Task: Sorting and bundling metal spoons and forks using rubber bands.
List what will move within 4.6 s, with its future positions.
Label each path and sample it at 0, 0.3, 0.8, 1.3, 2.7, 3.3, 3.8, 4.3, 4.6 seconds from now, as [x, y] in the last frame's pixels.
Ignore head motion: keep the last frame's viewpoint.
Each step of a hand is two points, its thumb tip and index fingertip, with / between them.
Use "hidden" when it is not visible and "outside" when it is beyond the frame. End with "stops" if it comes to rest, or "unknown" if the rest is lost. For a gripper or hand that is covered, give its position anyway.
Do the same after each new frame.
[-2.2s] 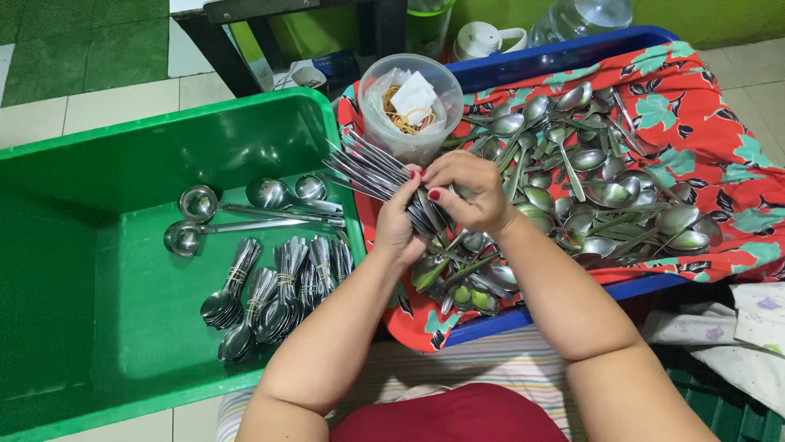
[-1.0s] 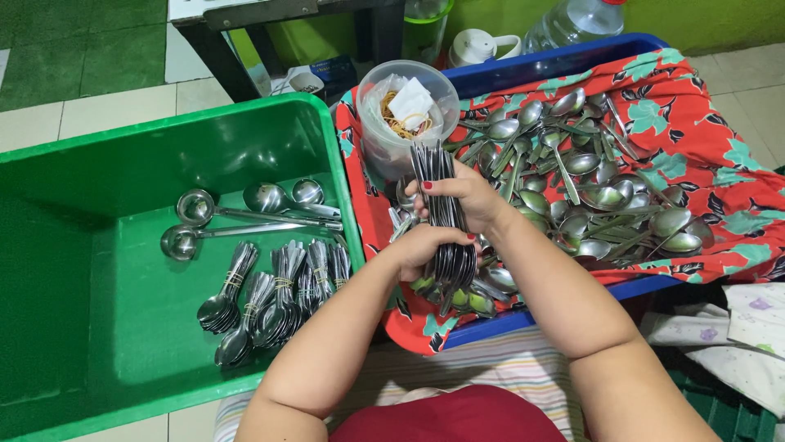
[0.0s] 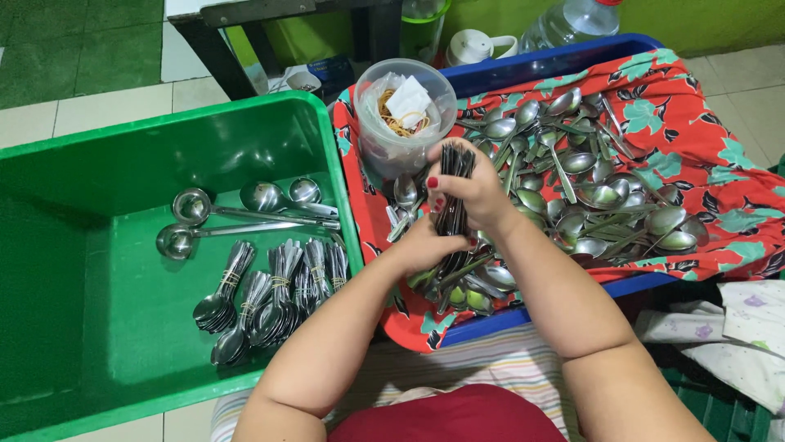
bunch of metal spoons: [453, 203] [450, 202] [447, 208] [447, 214] [451, 208] [424, 215] [427, 203] [412, 194] [415, 196]
left hand: [466, 248]/[466, 238] [464, 229]/[457, 215] [447, 231]/[449, 217] [459, 222]/[453, 204] [440, 230]/[444, 187] [440, 233]/[436, 218] [455, 225]/[451, 211] [439, 179]/[449, 196] [441, 182]/[450, 196]
right hand: [432, 182]/[433, 154] [415, 219]/[427, 197] [409, 227]/[422, 206] [418, 246]/[413, 207] [409, 240]/[422, 212] [412, 234]/[433, 222] [416, 232]/[413, 207] [458, 204]/[459, 195] [461, 212]/[459, 199]

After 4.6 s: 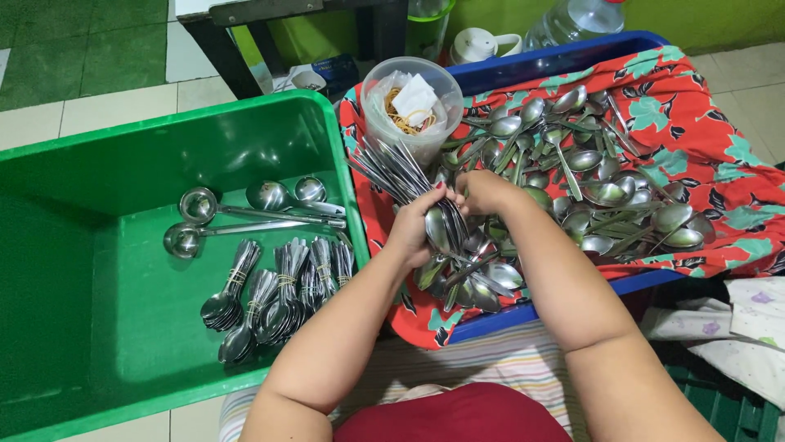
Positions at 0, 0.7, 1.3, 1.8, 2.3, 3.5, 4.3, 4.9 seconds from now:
bunch of metal spoons: [417, 195] [410, 187] [407, 193] [408, 196] [399, 190] [439, 197] [460, 190] [455, 197]
left hand: [442, 182]/[451, 196] [448, 190]/[440, 181] [432, 183]/[429, 181] [433, 189]/[433, 188] [426, 184]/[431, 178] [454, 229]/[447, 206] [469, 244]/[463, 222] [468, 254]/[469, 219]
right hand: [463, 212]/[460, 199] [472, 151]/[466, 150] [482, 153]/[481, 166] [444, 194]/[464, 210] [437, 200]/[439, 194] [430, 228]/[416, 147] [436, 183]/[445, 153] [439, 188]/[445, 142]

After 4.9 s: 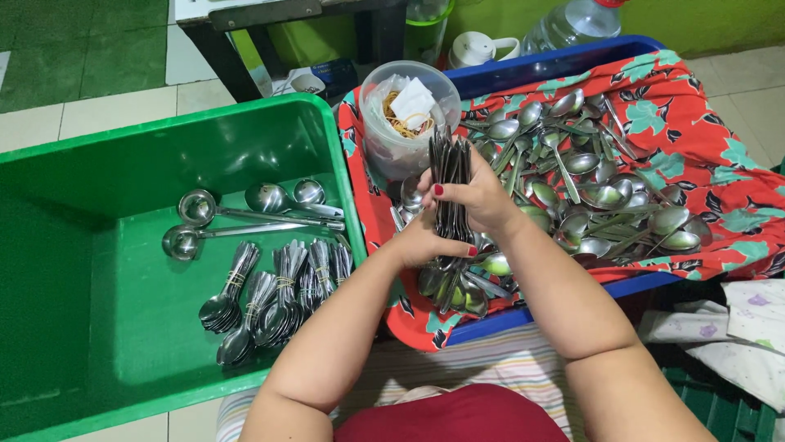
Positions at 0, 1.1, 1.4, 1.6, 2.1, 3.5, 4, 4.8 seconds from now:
bunch of metal spoons: [450, 199] [452, 200] [450, 194] [430, 193] [438, 218] [425, 228] [419, 204] [436, 195]
left hand: [463, 255]/[464, 220] [464, 248]/[457, 206] [468, 230]/[469, 208] [461, 215]/[459, 211] [454, 217]/[453, 206] [452, 208]/[445, 203] [454, 214]/[455, 208] [456, 219]/[454, 215]
right hand: [433, 189]/[439, 144] [426, 213]/[438, 191] [425, 221]/[423, 173] [443, 175]/[427, 140] [464, 214]/[437, 185] [448, 226]/[432, 202] [436, 201]/[432, 186] [441, 155]/[451, 138]

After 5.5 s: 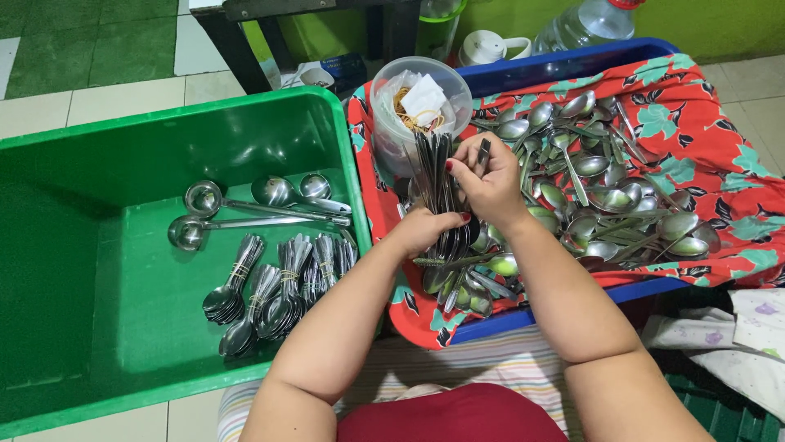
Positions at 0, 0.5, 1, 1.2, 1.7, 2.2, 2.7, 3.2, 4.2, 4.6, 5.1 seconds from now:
left hand: [471, 223]/[462, 227] [469, 219]/[465, 211] [474, 224]/[466, 213] [476, 220]/[470, 207] [469, 224]/[466, 212] [471, 217]/[468, 201] [472, 215]/[466, 207] [467, 226]/[465, 214] [479, 223]/[471, 214] [474, 220]/[470, 202] [467, 231]/[468, 218]
right hand: [448, 158]/[469, 167] [453, 159]/[476, 170] [459, 148]/[461, 134] [454, 152]/[450, 147] [446, 160]/[467, 161] [444, 156]/[466, 162] [451, 155]/[470, 160] [456, 159]/[473, 153] [451, 155]/[467, 160] [450, 153]/[471, 159] [452, 154]/[459, 146]

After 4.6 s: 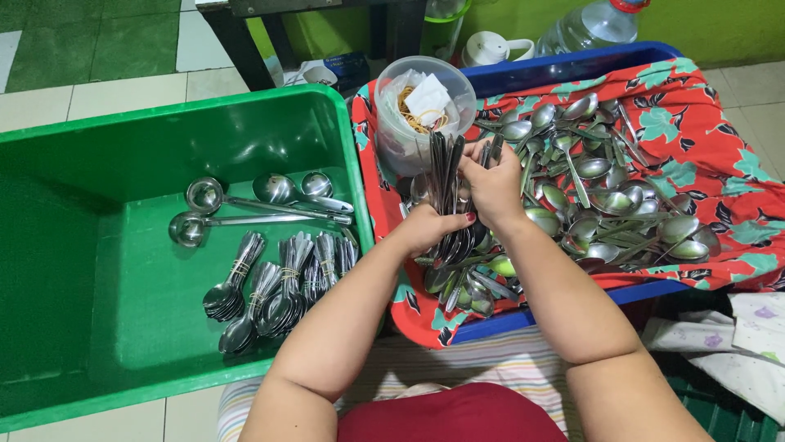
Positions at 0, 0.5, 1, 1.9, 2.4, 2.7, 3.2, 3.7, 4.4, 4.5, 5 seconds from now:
right hand: [453, 154]/[474, 160] [454, 155]/[462, 147] [458, 155]/[460, 147] [458, 161]/[474, 154] [460, 165]/[478, 158] [460, 169]/[476, 156] [456, 162]/[475, 158] [464, 153]/[480, 153] [463, 163]/[468, 148] [468, 161]/[471, 150] [457, 164]/[469, 153]

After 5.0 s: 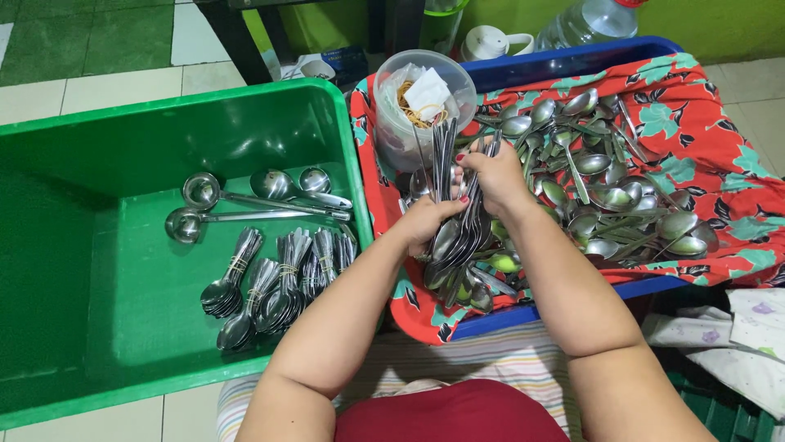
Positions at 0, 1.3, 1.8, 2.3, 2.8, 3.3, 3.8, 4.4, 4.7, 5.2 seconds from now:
right hand: [456, 160]/[468, 148] [456, 158]/[469, 128] [456, 159]/[473, 149] [459, 163]/[476, 151] [459, 159]/[470, 142] [459, 160]/[463, 136] [452, 153]/[471, 153] [462, 162]/[474, 142] [457, 165]/[466, 123] [453, 163]/[457, 145]

